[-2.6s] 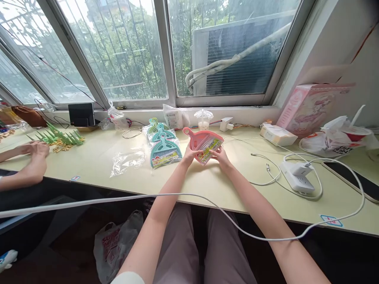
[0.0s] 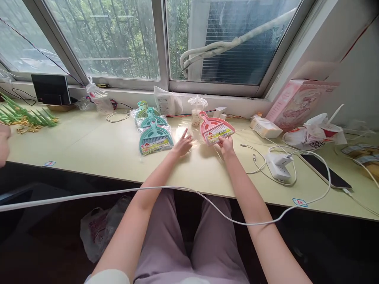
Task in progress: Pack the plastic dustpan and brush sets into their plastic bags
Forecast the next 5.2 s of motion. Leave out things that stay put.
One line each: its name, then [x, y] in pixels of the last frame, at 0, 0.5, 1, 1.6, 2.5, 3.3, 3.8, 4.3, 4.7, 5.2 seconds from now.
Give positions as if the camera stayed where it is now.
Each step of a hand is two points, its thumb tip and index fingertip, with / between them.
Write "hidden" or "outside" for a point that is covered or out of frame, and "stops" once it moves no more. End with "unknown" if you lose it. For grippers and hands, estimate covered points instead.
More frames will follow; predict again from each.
pink dustpan and brush set: [216, 129] [211, 141] [209, 138] [205, 127] [203, 127] [195, 128] [201, 136] [205, 134] [211, 129] [205, 129]
clear plastic bag: [162, 128] [181, 136] [190, 132] [201, 122] [202, 127] [195, 129] [201, 137] [205, 135] [211, 130] [205, 129]
left hand: [192, 145]/[194, 145] [184, 140]/[186, 141] [185, 132]/[188, 130] [193, 125]/[177, 115] [203, 134]/[199, 131] [194, 137]/[192, 128] [197, 143]/[198, 137] [203, 144]/[201, 132] [210, 144]/[196, 123] [196, 134]/[192, 132]
right hand: [219, 137]/[223, 133] [220, 143]/[219, 137] [217, 139]/[217, 132] [210, 132]/[212, 131] [208, 134]/[211, 133] [219, 133]/[215, 129] [216, 132]/[216, 134] unknown

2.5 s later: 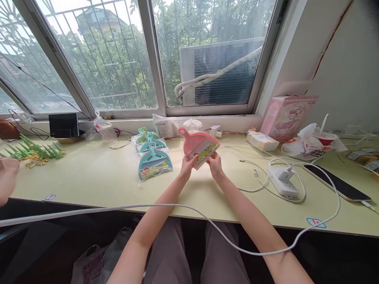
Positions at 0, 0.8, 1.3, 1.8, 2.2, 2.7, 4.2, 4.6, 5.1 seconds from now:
pink dustpan and brush set: [200, 147] [192, 147] [199, 155] [203, 153] [208, 147] [202, 148] [233, 152] stops
clear plastic bag: [199, 147] [192, 149] [199, 156] [203, 154] [208, 148] [203, 148] [232, 152] stops
teal dustpan: [155, 163] [155, 163] [155, 163] [155, 163] [155, 163] [155, 163] [155, 163] [155, 163] [167, 152]
teal hand brush: [155, 162] [155, 162] [155, 162] [155, 162] [155, 162] [155, 162] [155, 162] [155, 162] [167, 151]
colorful paper label: [156, 170] [156, 170] [156, 170] [156, 170] [156, 170] [156, 170] [156, 170] [156, 170] [169, 164]
clear plastic bag: [155, 166] [155, 166] [155, 166] [155, 166] [155, 166] [155, 166] [155, 166] [155, 166] [168, 155]
left hand: [200, 153]/[197, 150] [192, 156]/[190, 148] [196, 163]/[197, 156] [201, 163]/[199, 151] [208, 163]/[193, 143] [194, 153]/[190, 151] [146, 166]/[139, 167] [137, 170]/[130, 172] [152, 153]/[147, 150]
right hand: [205, 152]/[208, 151] [217, 151]/[212, 146] [212, 150]/[213, 152] unknown

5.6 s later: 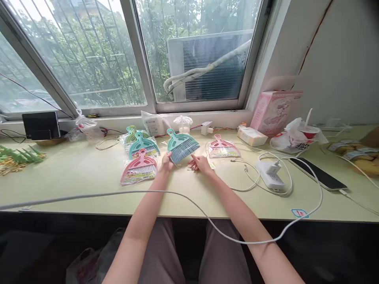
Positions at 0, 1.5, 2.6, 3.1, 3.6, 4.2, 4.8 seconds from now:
teal dustpan: [182, 146] [194, 144] [187, 150] [176, 157] [180, 161] [173, 153] [187, 158]
teal hand brush: [182, 146] [194, 145] [195, 155] [230, 156] [228, 169] [189, 158] [187, 157]
right hand: [189, 154]/[191, 164] [201, 148]/[205, 151] [196, 149]/[201, 150] [221, 146]/[230, 146] [227, 162]/[228, 160] [196, 145]/[201, 143] [192, 147]/[192, 145]

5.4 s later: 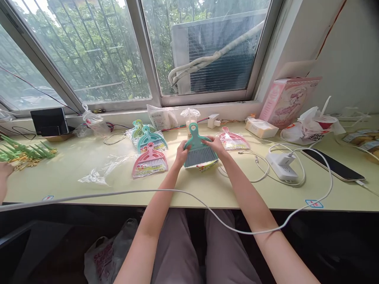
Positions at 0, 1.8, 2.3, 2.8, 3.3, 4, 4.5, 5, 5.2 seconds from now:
teal dustpan: [198, 151] [195, 144] [197, 144] [198, 145] [193, 141] [198, 144] [198, 145] [187, 149] [192, 146]
teal hand brush: [198, 151] [195, 142] [196, 142] [198, 143] [192, 139] [196, 142] [196, 143] [186, 148] [191, 144]
colorful paper label: [205, 166] [200, 152] [200, 152] [202, 153] [198, 147] [200, 149] [202, 149] [196, 152] [200, 148]
clear plastic bag: [102, 171] [102, 171] [102, 171] [102, 171] [102, 171] [102, 171] [103, 169] [149, 134] [163, 128]
right hand: [200, 137]/[199, 138] [208, 140]/[207, 140] [207, 138]/[208, 140] [208, 141]/[209, 142] [201, 141]/[207, 138] [200, 146]/[204, 144] [200, 147]/[203, 144] [193, 148]/[195, 144] [195, 146]/[198, 143]

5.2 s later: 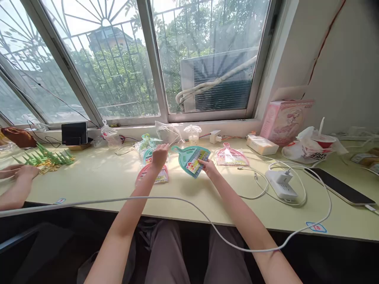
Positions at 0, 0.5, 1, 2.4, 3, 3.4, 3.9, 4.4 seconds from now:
teal dustpan: [193, 159] [196, 158] [197, 156] [209, 147] [206, 151] stops
teal hand brush: [192, 158] [195, 157] [196, 154] [208, 145] [205, 149] stops
colorful paper label: [198, 162] [199, 160] [199, 160] [212, 153] [209, 157] stops
clear plastic bag: [167, 142] [173, 142] [186, 146] [206, 146] [204, 150] stops
left hand: [166, 149]/[169, 147] [170, 150]/[174, 148] [188, 157]/[192, 153] [205, 160]/[203, 152] [206, 161]/[199, 151] [209, 164]/[205, 155] [205, 161]/[202, 155] [211, 164]/[209, 158]
right hand: [196, 159]/[199, 157] [197, 159]/[201, 157] [197, 157]/[200, 157] [212, 152]/[214, 151] [209, 153]/[209, 153] [209, 152]/[210, 151] [205, 155]/[208, 150] [209, 153]/[213, 149]

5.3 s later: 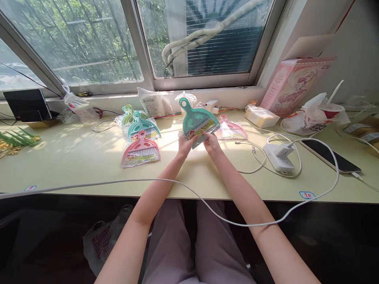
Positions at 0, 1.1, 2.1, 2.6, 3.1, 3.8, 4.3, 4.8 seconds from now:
teal dustpan: [200, 125] [193, 132] [194, 129] [202, 122] [192, 125] [231, 116] [230, 125] [228, 125]
teal hand brush: [199, 124] [192, 130] [194, 127] [202, 120] [192, 124] [230, 114] [230, 124] [228, 124]
colorful paper label: [203, 130] [195, 135] [196, 134] [202, 127] [192, 130] [232, 120] [227, 129] [228, 130]
clear plastic bag: [200, 127] [193, 133] [194, 131] [202, 123] [192, 127] [231, 117] [229, 126] [228, 127]
left hand: [200, 136]/[195, 132] [188, 139]/[187, 137] [191, 139]/[181, 123] [196, 148]/[182, 120] [181, 129]/[180, 127] [165, 126]/[171, 124] [179, 127]/[186, 132] [182, 131]/[187, 136]
right hand: [201, 131]/[205, 127] [203, 126]/[205, 128] [206, 128]/[210, 122] [212, 127]/[215, 127] [202, 128]/[206, 128] [238, 123]/[240, 126] [234, 125]/[236, 127] [228, 128]/[238, 123]

